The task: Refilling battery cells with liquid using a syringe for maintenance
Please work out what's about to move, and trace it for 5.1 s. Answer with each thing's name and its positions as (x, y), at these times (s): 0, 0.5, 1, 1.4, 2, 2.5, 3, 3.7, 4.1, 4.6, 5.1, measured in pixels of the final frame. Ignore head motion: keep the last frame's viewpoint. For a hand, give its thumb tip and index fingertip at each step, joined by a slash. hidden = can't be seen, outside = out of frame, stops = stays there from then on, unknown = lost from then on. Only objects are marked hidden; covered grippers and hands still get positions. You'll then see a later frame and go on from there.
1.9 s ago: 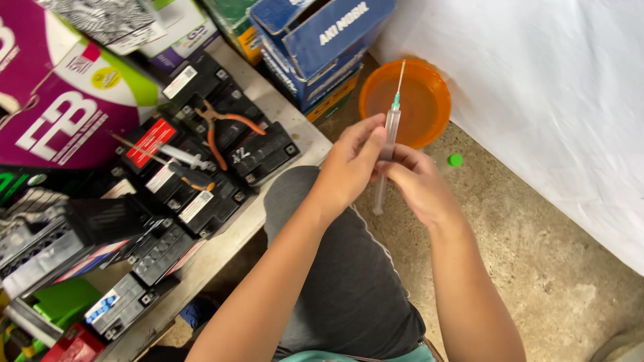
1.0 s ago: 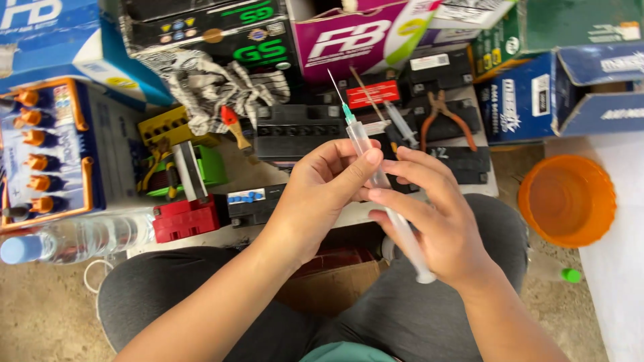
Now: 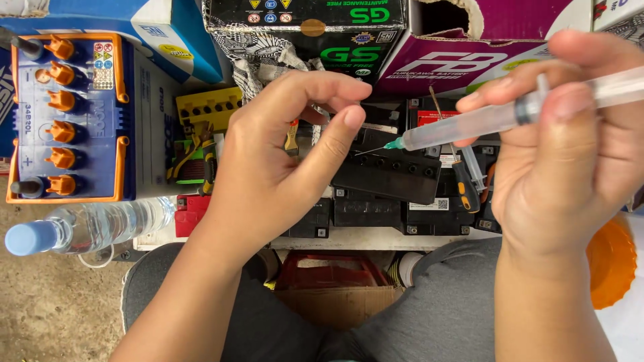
large clear syringe with green needle hub: (503, 116) (462, 128) (406, 129) (340, 108) (331, 111) (334, 117) (332, 117) (336, 119) (338, 118) (343, 123) (350, 127)
left hand: (354, 113)/(364, 93) (343, 113)/(353, 71) (406, 141)/(411, 43) (358, 119)/(315, 0) (368, 132)/(275, 1) (362, 138)/(276, 8) (361, 127)/(331, 29) (362, 130)/(340, 40) (368, 135)/(311, 11) (366, 131)/(352, 41) (355, 132)/(369, 63)
right hand: (570, 89)/(562, 46) (486, 117)/(483, 76) (386, 148)/(412, 117) (380, 138)/(402, 67) (341, 158)/(364, 72) (344, 161)/(362, 72) (345, 165)/(371, 72) (350, 160)/(355, 97) (346, 159)/(334, 135) (348, 159)/(332, 136) (347, 157)/(332, 140)

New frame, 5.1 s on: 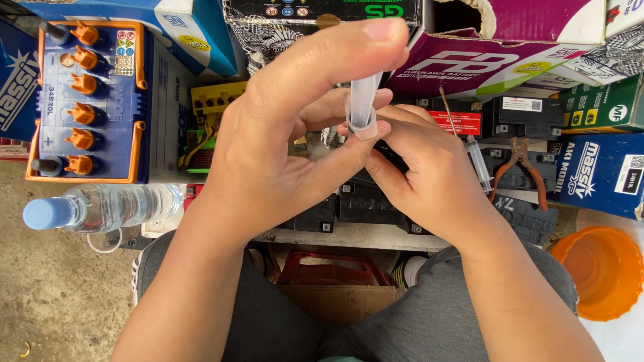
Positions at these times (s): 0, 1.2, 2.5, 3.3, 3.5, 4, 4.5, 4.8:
large clear syringe with green needle hub: (362, 115) (362, 115) (335, 136) (329, 130) stops
left hand: (368, 118)/(386, 45) (382, 113)/(386, 56) (301, 112)/(357, 36) (281, 61)/(346, 37) (279, 61)/(343, 38) (286, 70)/(340, 43) (295, 74)/(339, 40) (296, 72)/(338, 41)
right hand: (357, 146)/(343, 130) (358, 146)/(346, 129) (351, 153)/(345, 130) (438, 91)/(445, 50) (423, 97)/(432, 56) (416, 101)/(421, 62) (410, 104)/(411, 68) (402, 108)/(403, 73)

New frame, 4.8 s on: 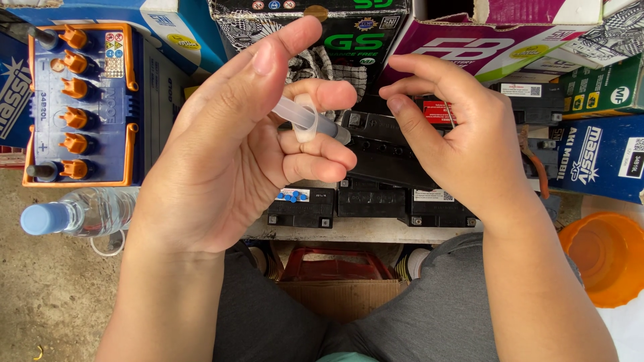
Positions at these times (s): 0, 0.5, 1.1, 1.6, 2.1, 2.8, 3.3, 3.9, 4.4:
left hand: (269, 61)/(318, 28) (273, 65)/(317, 27) (280, 71)/(315, 30) (284, 70)/(314, 30) (290, 75)/(315, 33) (293, 81)/(316, 34) (300, 85)/(320, 36) (302, 87)/(318, 36) (307, 91)/(321, 38)

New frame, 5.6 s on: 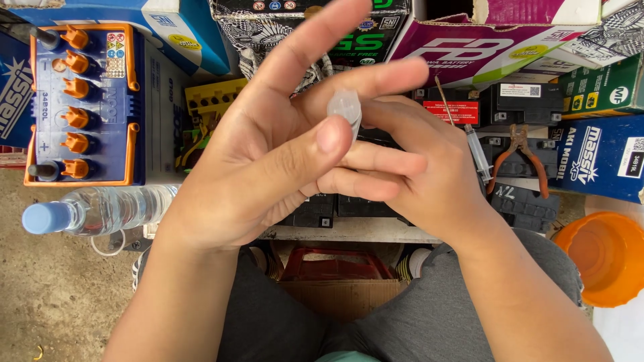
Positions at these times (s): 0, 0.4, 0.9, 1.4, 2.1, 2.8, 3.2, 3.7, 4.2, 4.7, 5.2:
large clear syringe with green needle hub: (345, 113) (473, 58) (428, 65) (422, 63) (429, 61) (435, 66) (437, 70) (450, 70) (459, 73) (472, 63) (495, 88)
left hand: (342, 135)/(355, 12) (306, 64)/(315, 13) (376, 89)/(379, 16) (399, 97)/(421, 45) (406, 95)/(425, 42) (410, 101)/(429, 49) (416, 106)/(429, 49) (420, 108)/(433, 54) (423, 113)/(437, 60) (413, 108)/(424, 48) (335, 75)/(335, 18)
right hand: (347, 148)/(347, 117) (434, 92)/(463, 35) (400, 102)/(413, 52) (393, 105)/(394, 74) (451, 79)/outside (466, 49)/(435, 16) (478, 43)/(459, 12) (490, 44)/(474, 17) (512, 39)/(503, 16) (555, 40)/(520, 13) (596, 78)/(555, 63)

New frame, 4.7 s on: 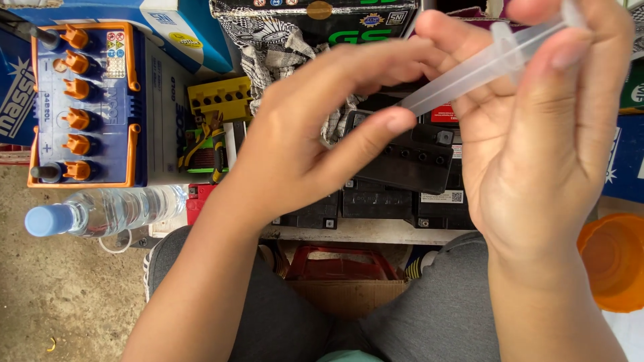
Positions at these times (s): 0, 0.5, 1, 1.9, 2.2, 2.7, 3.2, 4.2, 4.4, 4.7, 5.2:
large clear syringe with green needle hub: (475, 70) (501, 96) (477, 105) (484, 111) (631, 173) outside outside outside outside outside (631, 285)
left hand: (411, 118)/(423, 53) (329, 81)/(328, 21) (343, 89)/(346, 28) (346, 101)/(352, 41) (338, 142)/(350, 98) (332, 283)/(334, 261) (404, 357)/(415, 340) outside/(596, 350) outside/(605, 327) (604, 312)/(568, 284) (595, 287)/(567, 288)
right hand: (568, 48)/(530, 15) (615, 88)/(569, 70) (572, 72)/(517, 79) (541, 103)/(529, 60) (623, 177)/outside (595, 276)/outside outside (637, 340)/outside (616, 324)/outside (601, 308)/outside (607, 300)/outside

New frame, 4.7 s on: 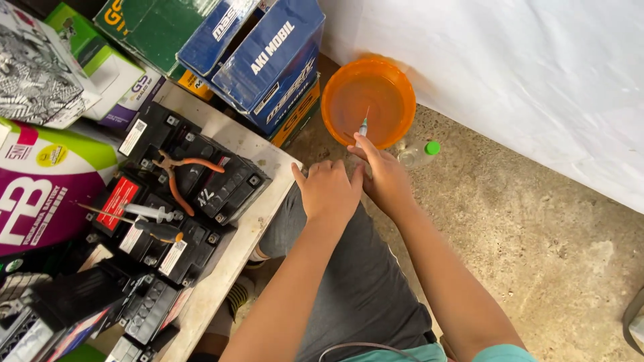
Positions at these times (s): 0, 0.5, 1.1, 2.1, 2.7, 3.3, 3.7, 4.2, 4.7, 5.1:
large clear syringe with green needle hub: (361, 136) (354, 133) (353, 141) (350, 144) (347, 147) stops
left hand: (361, 168)/(340, 172) (347, 158)/(346, 173) (351, 142)/(343, 162) (344, 152)/(338, 159) (341, 158)/(335, 162) (338, 162)/(328, 160) (338, 166)/(328, 168) (337, 169)/(329, 172) stops
right hand: (362, 166)/(355, 134) (354, 160)/(368, 118) (352, 144)/(339, 153) (347, 141)/(338, 147) (348, 141)/(337, 145) (350, 140)/(339, 145) (350, 140)/(339, 145) (350, 137)/(339, 144) (351, 135)/(339, 141) (351, 133)/(340, 138)

